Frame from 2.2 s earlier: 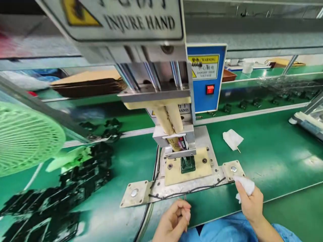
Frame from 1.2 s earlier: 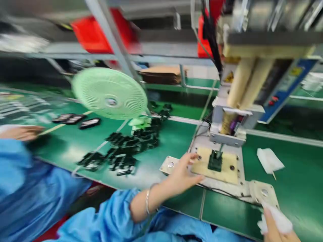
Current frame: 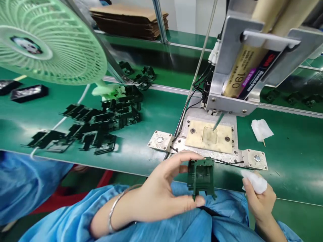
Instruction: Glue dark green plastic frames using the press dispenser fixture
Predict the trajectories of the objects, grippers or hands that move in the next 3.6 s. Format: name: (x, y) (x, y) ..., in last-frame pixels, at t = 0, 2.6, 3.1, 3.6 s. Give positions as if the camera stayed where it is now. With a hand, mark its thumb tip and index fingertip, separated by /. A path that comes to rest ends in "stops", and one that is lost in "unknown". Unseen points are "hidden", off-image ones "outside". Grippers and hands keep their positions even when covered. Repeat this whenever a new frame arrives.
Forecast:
white wiping cloth: (255, 181) hidden (251, 176) (252, 182)

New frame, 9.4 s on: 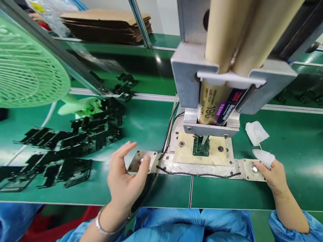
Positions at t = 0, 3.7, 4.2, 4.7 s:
dark green plastic frame: hidden hidden (160, 104) (181, 166)

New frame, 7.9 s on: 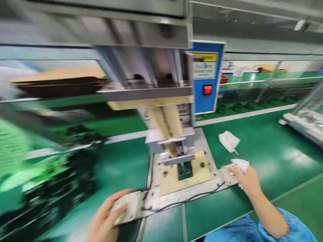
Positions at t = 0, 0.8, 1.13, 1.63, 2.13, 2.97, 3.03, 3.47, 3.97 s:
white wiping cloth: (241, 166) (244, 166) (245, 167) (245, 167) (246, 166) (245, 165) (248, 165) (215, 228) (234, 239)
dark green plastic frame: (185, 170) (185, 170) (185, 170) (185, 170) (185, 170) (180, 195) (181, 202) (191, 222) (187, 230)
left hand: (125, 202)/(127, 194) (127, 206)/(128, 194) (128, 204)/(127, 194) (126, 203)/(126, 195) (127, 200)/(126, 192) (189, 182)/(181, 187) (190, 189)/(184, 193) outside/(205, 202) outside/(181, 216)
right hand: (231, 167)/(231, 162) (233, 168)/(237, 164) (233, 168)/(238, 165) (233, 169)/(238, 165) (235, 168)/(240, 163) (234, 167)/(239, 164) (235, 168)/(240, 167) (210, 228)/(223, 241) (220, 235)/outside

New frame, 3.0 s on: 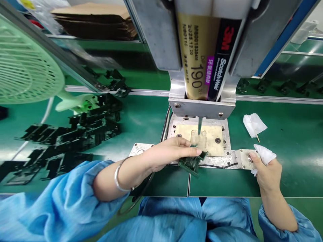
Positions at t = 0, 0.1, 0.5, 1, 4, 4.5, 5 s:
white wiping cloth: (264, 155) (270, 157) (222, 203) (243, 223) hidden hidden (271, 178)
dark green plastic frame: (192, 161) (192, 168) (200, 191) (199, 201) (124, 77) stops
dark green plastic frame: hidden hidden hidden hidden (127, 145) (132, 133) (164, 135)
left hand: (203, 152)/(194, 154) (204, 160)/(195, 160) (209, 215)/(219, 180) (200, 236)/(195, 187) (131, 135)/(116, 125) (132, 129)/(129, 119) (160, 135)/(156, 122)
right hand: (252, 153)/(256, 152) (253, 155)/(257, 155) (218, 202)/(228, 216) (227, 212)/(231, 227) unknown

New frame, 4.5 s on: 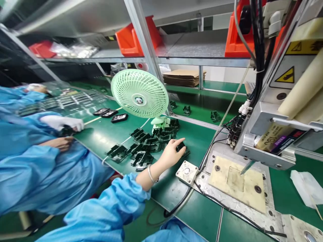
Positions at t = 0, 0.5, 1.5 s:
dark green plastic frame: (182, 150) (208, 160) (235, 174)
left hand: (185, 147)/(184, 139) (210, 160)/(204, 148) (195, 162)/(192, 155)

